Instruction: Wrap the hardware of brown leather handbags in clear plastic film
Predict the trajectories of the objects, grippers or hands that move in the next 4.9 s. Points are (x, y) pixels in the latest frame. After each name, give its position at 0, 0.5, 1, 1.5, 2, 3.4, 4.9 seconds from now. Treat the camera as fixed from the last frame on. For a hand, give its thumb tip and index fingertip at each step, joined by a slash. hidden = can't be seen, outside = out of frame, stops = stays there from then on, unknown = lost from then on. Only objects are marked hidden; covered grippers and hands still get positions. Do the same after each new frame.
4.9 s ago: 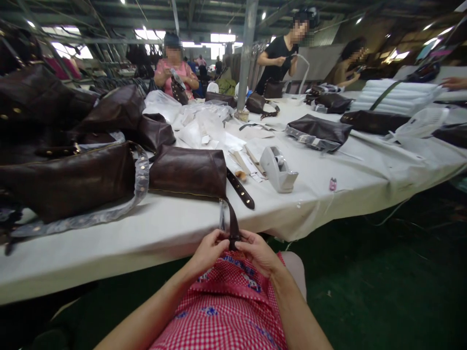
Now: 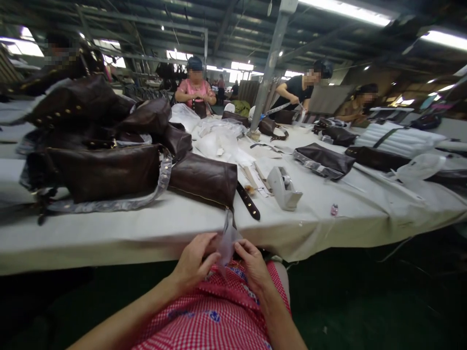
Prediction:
small clear plastic sleeve: (226, 244) (214, 246) (183, 281) (179, 283) (186, 282) (193, 277) (190, 286)
left hand: (219, 255)/(220, 236) (217, 243)/(217, 241) (194, 271)/(193, 275) (189, 276)/(183, 275) (195, 274)/(190, 274) (202, 268)/(205, 264) (198, 281)/(194, 282)
right hand: (235, 244)/(235, 248) (231, 248)/(232, 240) (215, 255)/(214, 252) (213, 247)/(211, 244) (211, 248)/(211, 243) (212, 243)/(211, 247) (208, 248)/(214, 242)

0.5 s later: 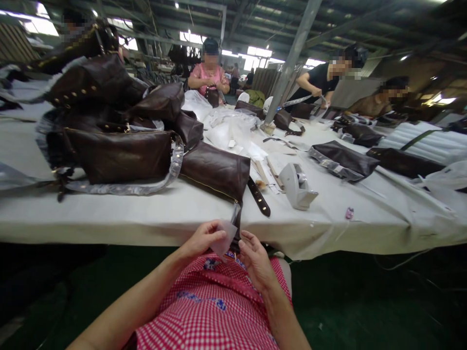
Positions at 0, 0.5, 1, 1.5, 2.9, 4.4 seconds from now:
small clear plastic sleeve: (223, 238) (192, 268) (188, 269) (194, 269) (201, 265) (198, 273)
left hand: (227, 235)/(227, 233) (202, 259)/(202, 264) (198, 264)/(192, 262) (203, 263)/(199, 262) (211, 258)/(213, 254) (206, 270)/(201, 270)
right hand: (241, 241)/(242, 234) (224, 247)/(222, 244) (223, 239)/(220, 236) (221, 240)/(221, 234) (222, 235)/(220, 239) (217, 239)/(223, 234)

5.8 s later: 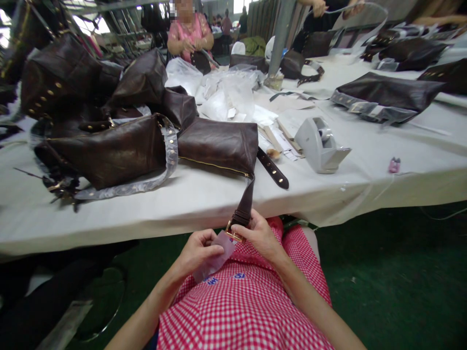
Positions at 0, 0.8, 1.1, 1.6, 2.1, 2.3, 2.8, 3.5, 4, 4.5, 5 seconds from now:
small clear plastic sleeve: (215, 258) (219, 257) (218, 258) (224, 251) (230, 244) (220, 257) (219, 253) (222, 250) (224, 249) (225, 249) (222, 252)
left hand: (223, 250)/(216, 249) (227, 249)/(221, 249) (229, 247)/(226, 245) unknown

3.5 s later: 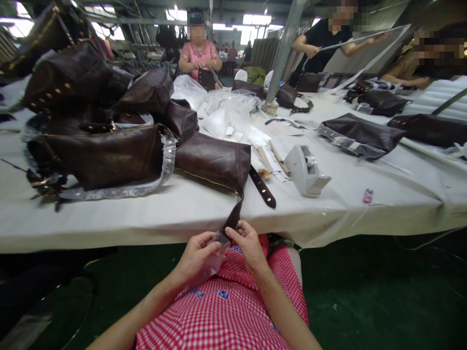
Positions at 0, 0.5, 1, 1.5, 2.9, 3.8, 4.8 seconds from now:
left hand: (221, 246)/(225, 241) (223, 243)/(225, 239) (224, 240)/(227, 242) (228, 249)/(225, 252) (226, 249)/(227, 243) (228, 241)/(227, 238) (229, 241)/(225, 237)
right hand: (228, 228)/(232, 230) (226, 229)/(233, 228) (226, 229)/(232, 229) (227, 229)/(233, 229) (228, 232)/(233, 234) (227, 236)/(231, 237) (232, 248)/(235, 253)

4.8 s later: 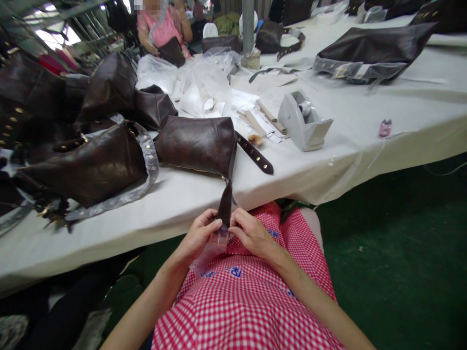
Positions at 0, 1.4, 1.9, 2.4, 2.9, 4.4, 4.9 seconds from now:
brown leather handbag with buckle strap: (197, 147) (197, 146) (197, 145) (198, 146) (197, 146) (185, 146) (193, 147)
small clear plastic sleeve: (210, 251) (214, 238) (215, 245) (213, 246) (210, 242) (220, 229) (213, 243)
left hand: (224, 222)/(222, 219) (225, 233)/(221, 229) (227, 228)/(225, 223) (226, 231)/(224, 224) (219, 226)/(221, 216) unknown
right hand: (232, 227)/(235, 231) (219, 213)/(225, 215) (229, 226)/(228, 226) (230, 226)/(229, 230) (230, 218)/(229, 223) (237, 216)/(235, 217) (232, 221)/(232, 226)

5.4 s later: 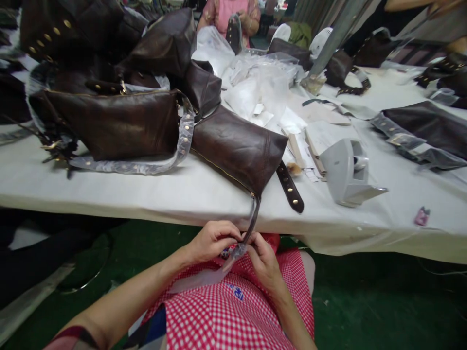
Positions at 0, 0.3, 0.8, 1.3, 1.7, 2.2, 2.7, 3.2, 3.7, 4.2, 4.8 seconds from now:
brown leather handbag with buckle strap: (239, 150) (239, 149) (241, 150) (248, 149) (250, 147) (250, 150) (254, 151) (256, 152) (246, 153) (242, 153) (238, 154)
small clear plastic sleeve: (219, 269) (218, 269) (223, 256) (231, 259) (216, 256) (219, 258) (222, 258) (230, 270) (232, 270) (228, 269) (219, 268)
left hand: (239, 241)/(245, 245) (237, 242)/(242, 242) (235, 242)/(235, 236) (241, 236)/(228, 233) (229, 239)/(229, 238) (232, 233)/(233, 242) (231, 224)/(238, 227) (242, 230)/(244, 226) (247, 239)/(248, 237) (243, 238)/(244, 239) (241, 239)/(239, 244)
right hand: (246, 244)/(243, 245) (246, 244)/(244, 247) (246, 243)/(245, 248) (251, 225)/(248, 229) (244, 221)/(245, 224) (237, 226)/(240, 231) (247, 246)/(247, 248) (247, 246)/(247, 252) (248, 248)/(246, 252) (250, 246)/(249, 251) (243, 246)/(243, 254)

